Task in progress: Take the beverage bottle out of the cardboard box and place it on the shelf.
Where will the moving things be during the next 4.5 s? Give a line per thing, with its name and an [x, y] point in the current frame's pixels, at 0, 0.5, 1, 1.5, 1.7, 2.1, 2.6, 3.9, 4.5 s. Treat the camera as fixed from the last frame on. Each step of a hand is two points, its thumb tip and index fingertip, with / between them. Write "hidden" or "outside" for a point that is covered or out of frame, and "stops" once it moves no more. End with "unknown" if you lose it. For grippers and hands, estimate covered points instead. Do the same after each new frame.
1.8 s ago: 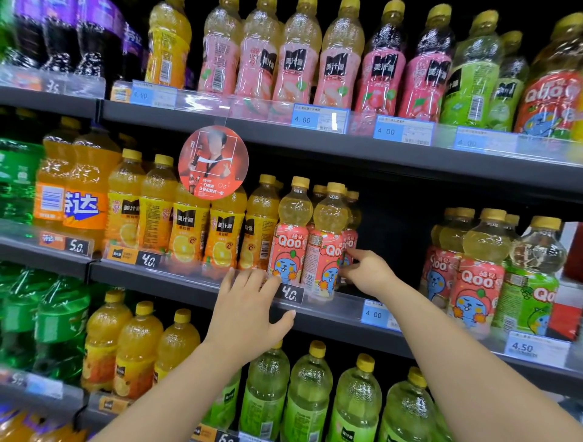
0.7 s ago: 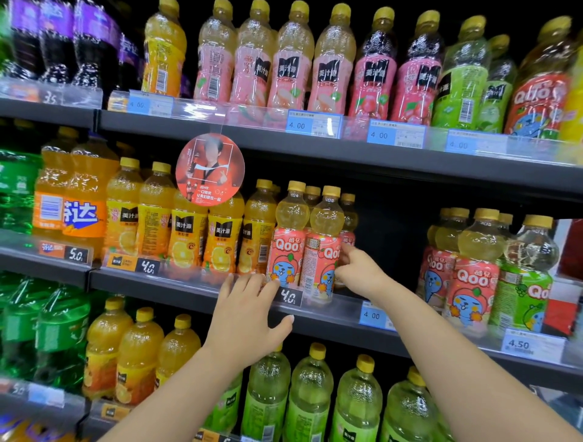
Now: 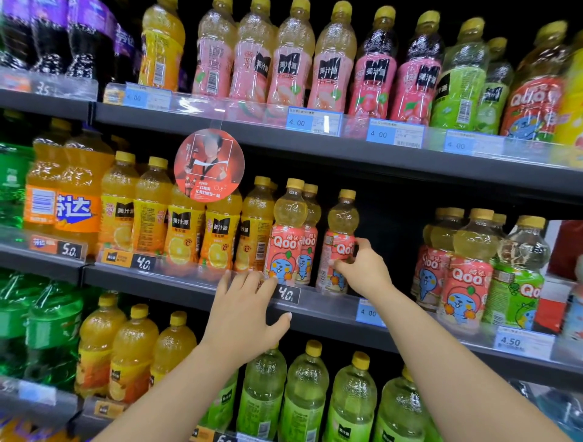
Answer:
pink-label Qoo bottle: [338, 244] [350, 241] stops
pink-label Qoo bottle: [468, 271] [468, 271] [470, 272] [457, 269] [440, 267] [342, 251] [321, 242] stops
pink-label Qoo bottle: [439, 261] [439, 261] [439, 261] [439, 261] [439, 261] [439, 261] [439, 261] [432, 260] [360, 247]
left hand: [288, 314]/[271, 288] [286, 318]/[268, 288] [319, 325]/[308, 285] [316, 333]/[307, 295] [317, 332]/[307, 294] [308, 331]/[302, 289] [304, 334]/[300, 295] [330, 342]/[327, 298] [326, 345]/[326, 297]
right hand: [330, 259]/[350, 242] [359, 249]/[379, 227] [462, 274]/[499, 254] [449, 274]/[486, 272] [434, 272]/[464, 265] [338, 255]/[357, 243] [334, 248]/[357, 234] [420, 270]/[449, 251] [352, 252]/[371, 239]

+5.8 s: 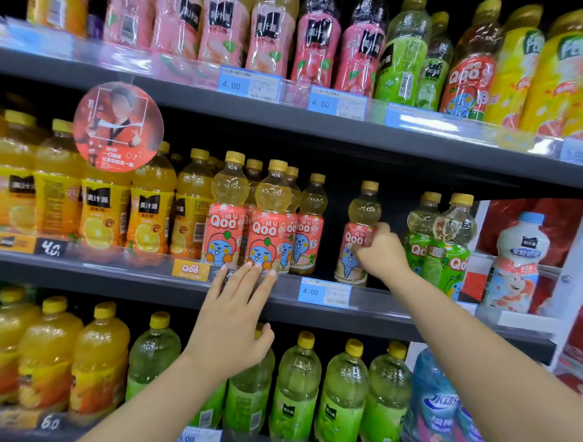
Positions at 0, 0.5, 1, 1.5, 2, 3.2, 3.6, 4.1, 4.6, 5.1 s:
pink-label Qoo bottle: [358, 235] [309, 229] stops
left hand: [267, 329]/[267, 278] [241, 333]/[242, 285] outside/[54, 420] unknown
right hand: [349, 244]/[372, 233] [299, 242]/[317, 223] [258, 341]/[276, 297] outside outside outside outside outside outside outside

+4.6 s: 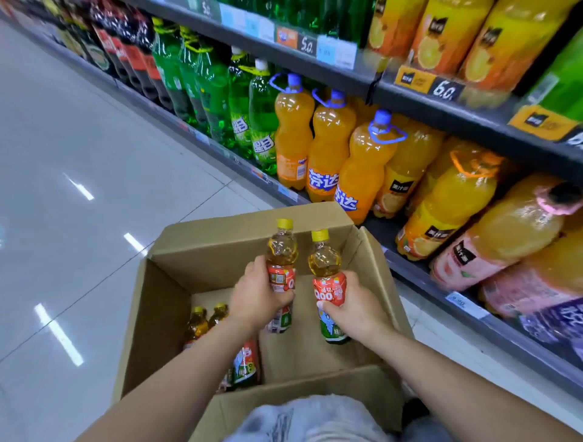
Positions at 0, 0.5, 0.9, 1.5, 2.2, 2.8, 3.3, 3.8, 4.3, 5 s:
red-label Qoo bottle: [329, 288] outside hidden hidden hidden hidden hidden hidden hidden hidden
red-label Qoo bottle: [281, 276] outside hidden hidden hidden hidden hidden hidden hidden hidden
left hand: [297, 292]/[274, 269] outside unknown
right hand: [318, 300]/[337, 277] outside unknown

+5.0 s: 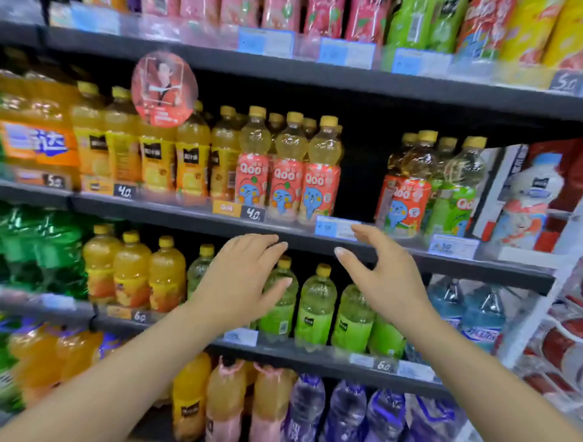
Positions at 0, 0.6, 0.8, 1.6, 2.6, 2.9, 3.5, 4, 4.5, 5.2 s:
red-label Qoo bottle: hidden outside outside outside outside outside outside [371, 303] [470, 185] [372, 174]
red-label Qoo bottle: hidden outside outside outside outside outside outside [116, 302] [287, 174] [270, 173]
left hand: [289, 280]/[279, 250] outside outside outside outside outside outside [194, 307]/[143, 248] [308, 212]/[265, 155] [293, 209]/[260, 155]
right hand: [340, 247]/[350, 221] outside outside outside outside outside outside/[117, 418] [334, 336]/[379, 263] [437, 206]/[487, 164] [353, 186]/[392, 164]

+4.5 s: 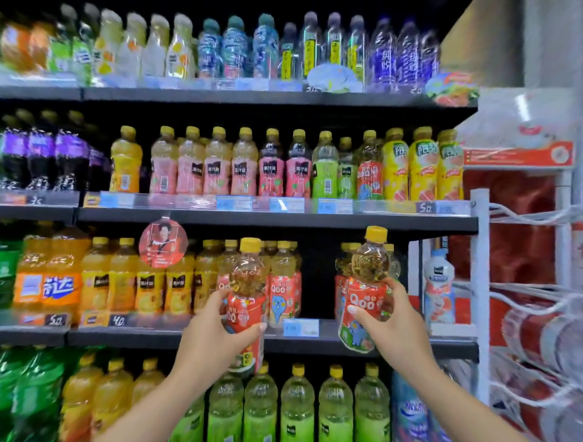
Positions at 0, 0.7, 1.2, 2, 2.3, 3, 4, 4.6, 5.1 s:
red-label Qoo bottle: [365, 292] [320, 279] [319, 282] [314, 283] [312, 283] [312, 283] hidden hidden hidden
red-label Qoo bottle: [245, 306] [236, 300] [236, 299] [313, 284] [323, 267] [320, 286] [307, 281] [300, 279] [300, 279]
left hand: [266, 325]/[234, 286] [257, 322]/[232, 281] [257, 315]/[229, 280] [319, 309]/[302, 279] [283, 334]/[272, 317] [278, 349]/[265, 326] [275, 352]/[265, 325] [240, 373]/[234, 335] outside
right hand: [352, 307]/[378, 274] [308, 290]/[335, 268] [313, 296]/[336, 273] [307, 284]/[319, 275] [319, 265]/[332, 259] [314, 279]/[337, 269] [301, 287]/[320, 273] [282, 335]/[289, 314] outside

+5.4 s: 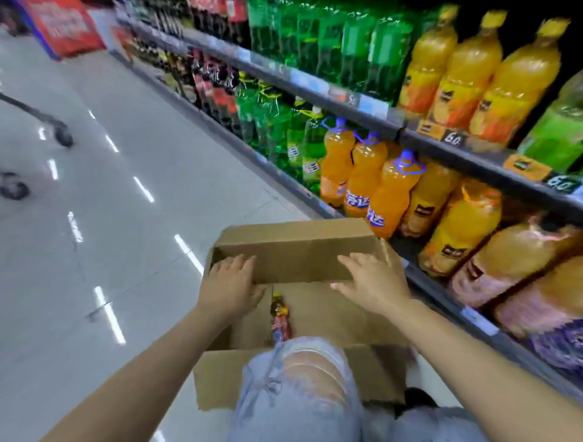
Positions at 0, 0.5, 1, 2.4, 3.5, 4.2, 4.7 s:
left hand: [266, 285]/[255, 256] [285, 313]/[269, 304] [289, 328]/[269, 298] unknown
right hand: [330, 280]/[338, 253] [332, 302]/[343, 286] [333, 312]/[344, 298] unknown

